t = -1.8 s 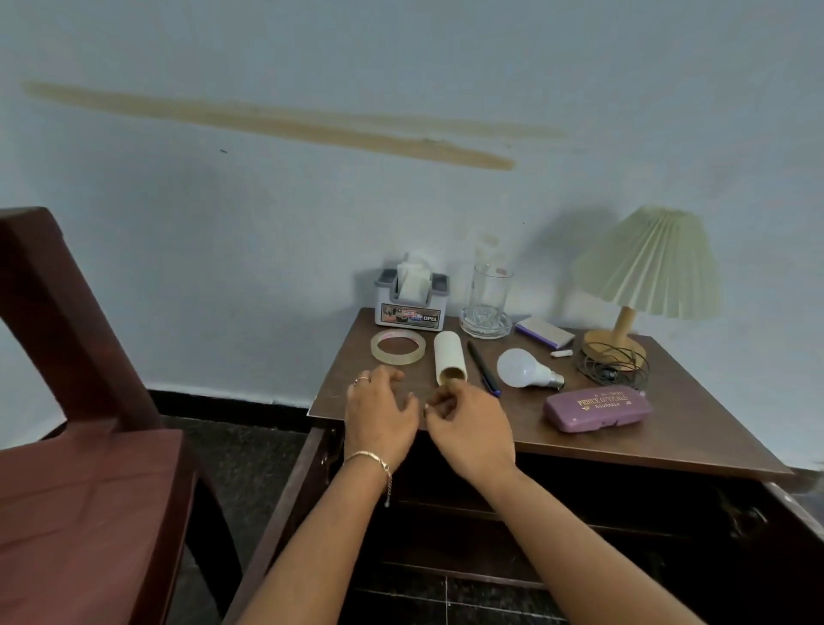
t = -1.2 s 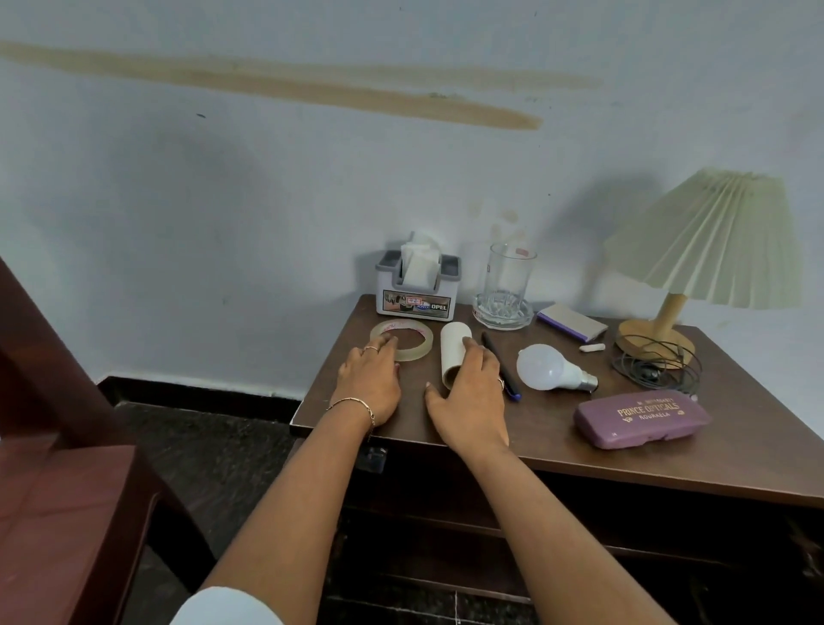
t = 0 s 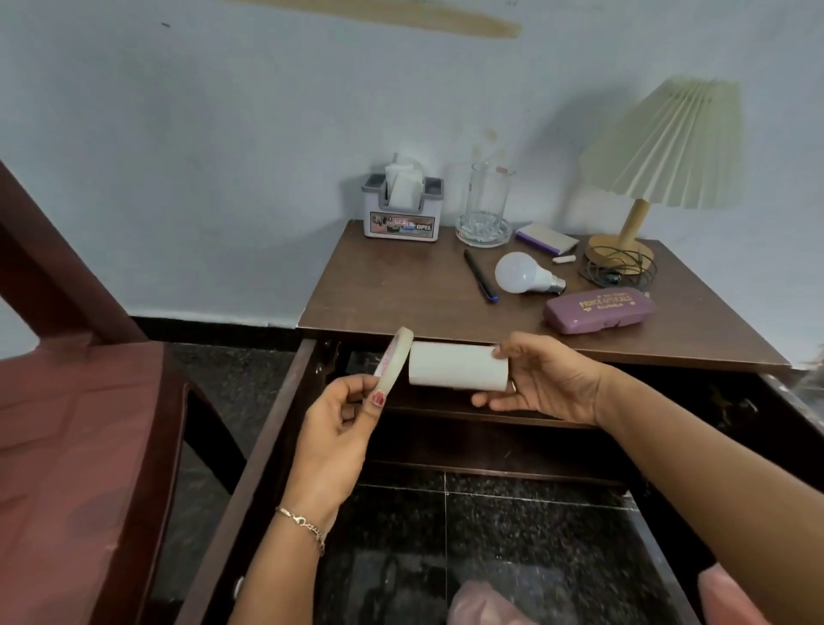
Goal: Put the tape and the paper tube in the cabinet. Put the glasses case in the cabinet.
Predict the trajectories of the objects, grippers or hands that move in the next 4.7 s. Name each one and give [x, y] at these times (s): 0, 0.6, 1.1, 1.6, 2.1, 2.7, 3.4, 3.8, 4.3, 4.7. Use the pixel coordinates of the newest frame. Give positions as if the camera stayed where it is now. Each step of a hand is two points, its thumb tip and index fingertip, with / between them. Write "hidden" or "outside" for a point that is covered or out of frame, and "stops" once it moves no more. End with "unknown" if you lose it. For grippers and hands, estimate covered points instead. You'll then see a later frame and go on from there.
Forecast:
roll of clear tape: [393, 362] [422, 376] [420, 361] stops
white paper tube: [458, 366] [497, 377] [479, 363] [477, 361] [482, 368] stops
purple glasses case: [599, 309] [599, 309] [599, 309] [599, 309] [599, 309] [599, 309] [597, 310] [601, 317] [595, 419] [557, 391]
left hand: [382, 393]/[384, 378] [420, 395]/[420, 388] [418, 373]/[419, 368] [416, 381]/[418, 363] [426, 384]/[423, 362] [517, 329]/[512, 341] [585, 336]/[545, 291] [579, 335]/[555, 308] [558, 434]/[543, 400] [530, 394]/[514, 375]
right hand: [492, 355]/[461, 362] [500, 378]/[501, 381] [470, 365]/[486, 349] [458, 379]/[487, 355] [460, 393]/[504, 344] [549, 354]/[568, 364] [631, 303]/[652, 297] [650, 305]/[659, 297] [634, 421]/[620, 400] [576, 403]/[585, 379]

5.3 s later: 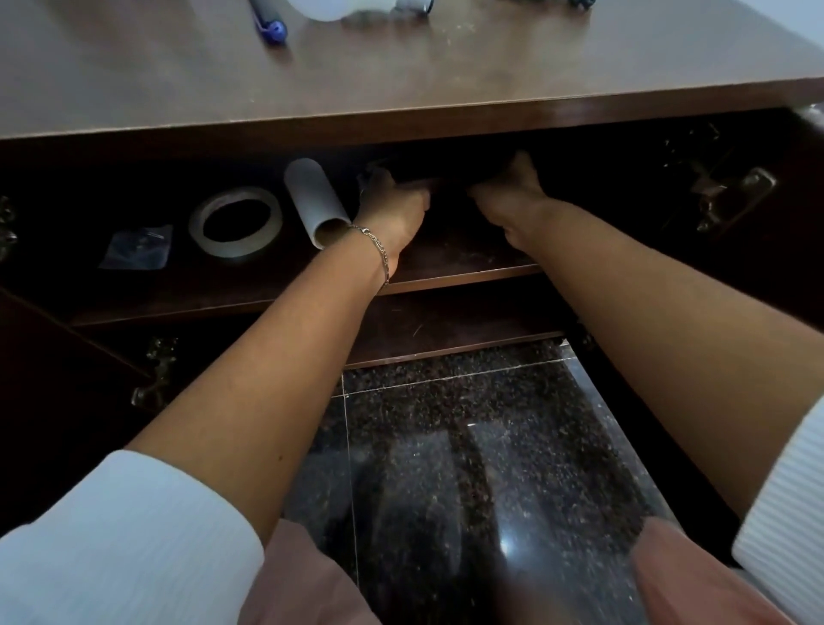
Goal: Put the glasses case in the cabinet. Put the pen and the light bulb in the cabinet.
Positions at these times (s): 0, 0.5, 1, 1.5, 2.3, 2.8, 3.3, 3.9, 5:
purple glasses case: [447, 184] [422, 184] stops
black pen with blue cap: [266, 19] [266, 19] [266, 19] [266, 19] [233, 2] outside [320, 160] [443, 414] [474, 318]
white light bulb: [354, 6] [354, 6] [354, 6] [354, 6] outside outside outside [533, 384] [524, 280]
left hand: [437, 200]/[406, 176] [429, 215]/[396, 164] [413, 223]/[422, 140] [246, 20]/outside [203, 4]/outside outside [299, 165]/[332, 165] [444, 413]/[448, 429] [481, 303]/[472, 296]
right hand: [463, 172]/[475, 152] [482, 200]/[510, 163] [522, 180]/[518, 135] outside [354, 11]/outside outside [542, 99]/[483, 126] [543, 393]/[536, 404] [526, 292]/[539, 292]

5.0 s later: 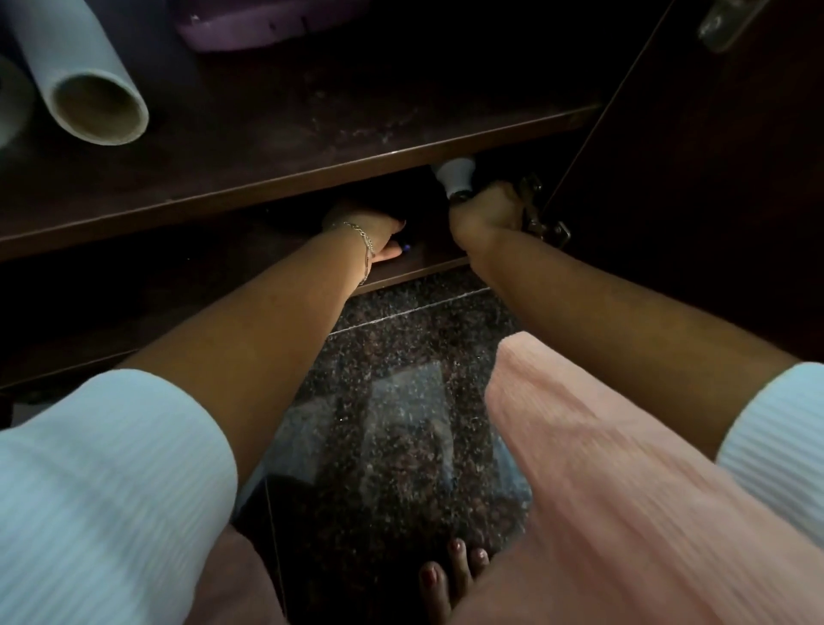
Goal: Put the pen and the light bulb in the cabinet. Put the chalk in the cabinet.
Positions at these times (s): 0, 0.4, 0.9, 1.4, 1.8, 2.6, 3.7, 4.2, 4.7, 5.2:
white light bulb: [453, 175] [432, 186] stops
white chalk piece: outside outside outside outside outside outside hidden hidden [336, 300] [347, 295]
white chalk piece: outside outside outside outside outside outside hidden hidden [410, 252] [394, 237]
left hand: [408, 219]/[397, 213] [397, 215]/[389, 217] [389, 246]/[379, 227] [374, 223]/[388, 206] unknown
right hand: [466, 199]/[482, 197] [469, 208]/[481, 203] [453, 223]/[477, 198] [506, 229]/[496, 170] unknown

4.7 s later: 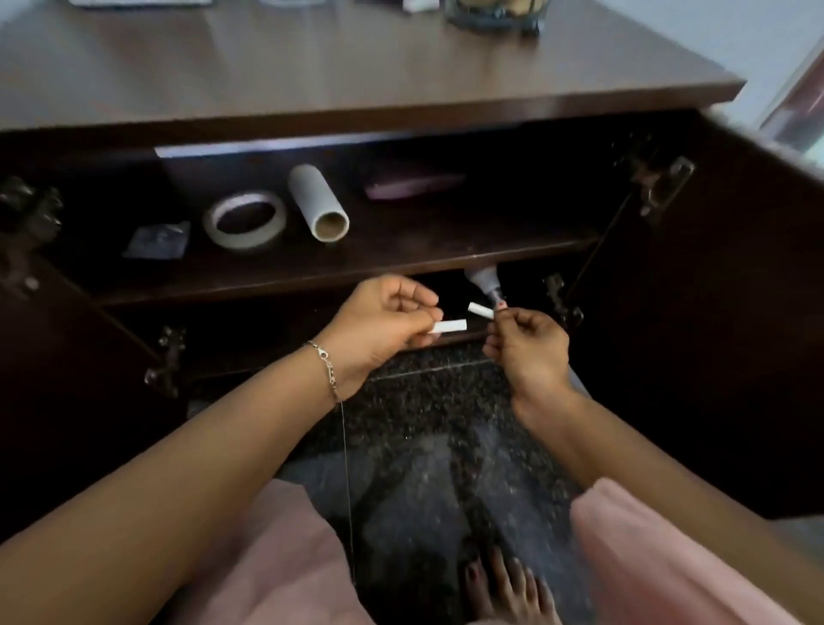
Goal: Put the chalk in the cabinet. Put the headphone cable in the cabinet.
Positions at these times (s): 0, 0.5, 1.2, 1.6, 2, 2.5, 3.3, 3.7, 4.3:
white chalk piece: [448, 326] [424, 344] [427, 298] [402, 301] [384, 305] stops
white chalk piece: [482, 311] [460, 309] [469, 290] [424, 295] [417, 299] stops
left hand: [432, 321]/[437, 304] [413, 344]/[417, 327] [416, 297]/[412, 291] [392, 302]/[387, 292] [374, 303]/[363, 294] [370, 304]/[370, 297] [459, 162]/[474, 153] [400, 63]/[414, 40] [447, 23]/outside
right hand: [502, 301]/[494, 311] [464, 317]/[468, 319] [480, 297]/[480, 296] [436, 304]/[439, 302] [424, 307]/[429, 303] [446, 319]/[454, 311] [562, 147]/[581, 132] [504, 36]/[544, 12] [466, 20]/outside

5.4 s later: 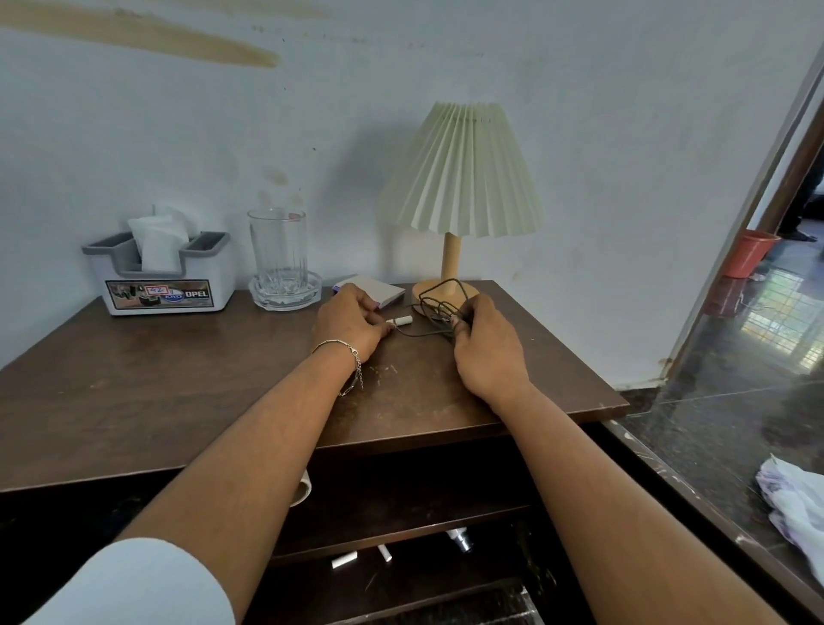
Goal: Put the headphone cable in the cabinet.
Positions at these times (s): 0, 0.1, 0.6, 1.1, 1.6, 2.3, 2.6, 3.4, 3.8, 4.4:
white chalk piece: [400, 321] [400, 320] [398, 319] [385, 306] [252, 372] outside outside [204, 583] [234, 580] [234, 580]
black headphone cable: [439, 309] [435, 314] [439, 321] [447, 315] [331, 398] outside outside [252, 566] [264, 570] [264, 570]
left hand: [392, 325]/[377, 311] [386, 323]/[382, 310] [408, 315]/[395, 314] [388, 304]/[384, 316] [270, 361]/[262, 370] outside outside [209, 584]/[219, 561] [215, 594]/[217, 564] [227, 606]/[217, 580]
right hand: [457, 318]/[459, 314] [455, 321]/[453, 316] [420, 343]/[444, 339] [467, 320]/[467, 314] [367, 369]/[358, 370] outside [264, 615]/outside [266, 541]/[281, 539] [272, 560]/[276, 534] [283, 611]/[299, 540]

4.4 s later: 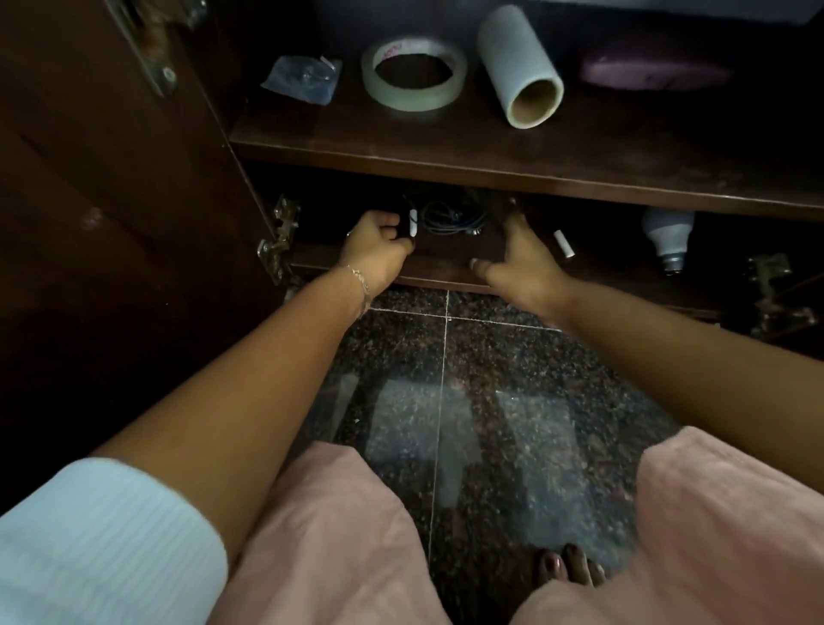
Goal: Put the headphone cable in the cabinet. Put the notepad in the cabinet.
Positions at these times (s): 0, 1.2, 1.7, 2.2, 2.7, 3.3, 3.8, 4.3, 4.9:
small white notepad with purple spine: outside outside outside outside outside outside outside [452, 34] [425, 233]
left hand: [411, 238]/[397, 217] outside outside outside outside outside unknown
right hand: [468, 258]/[488, 201] outside outside outside outside outside unknown

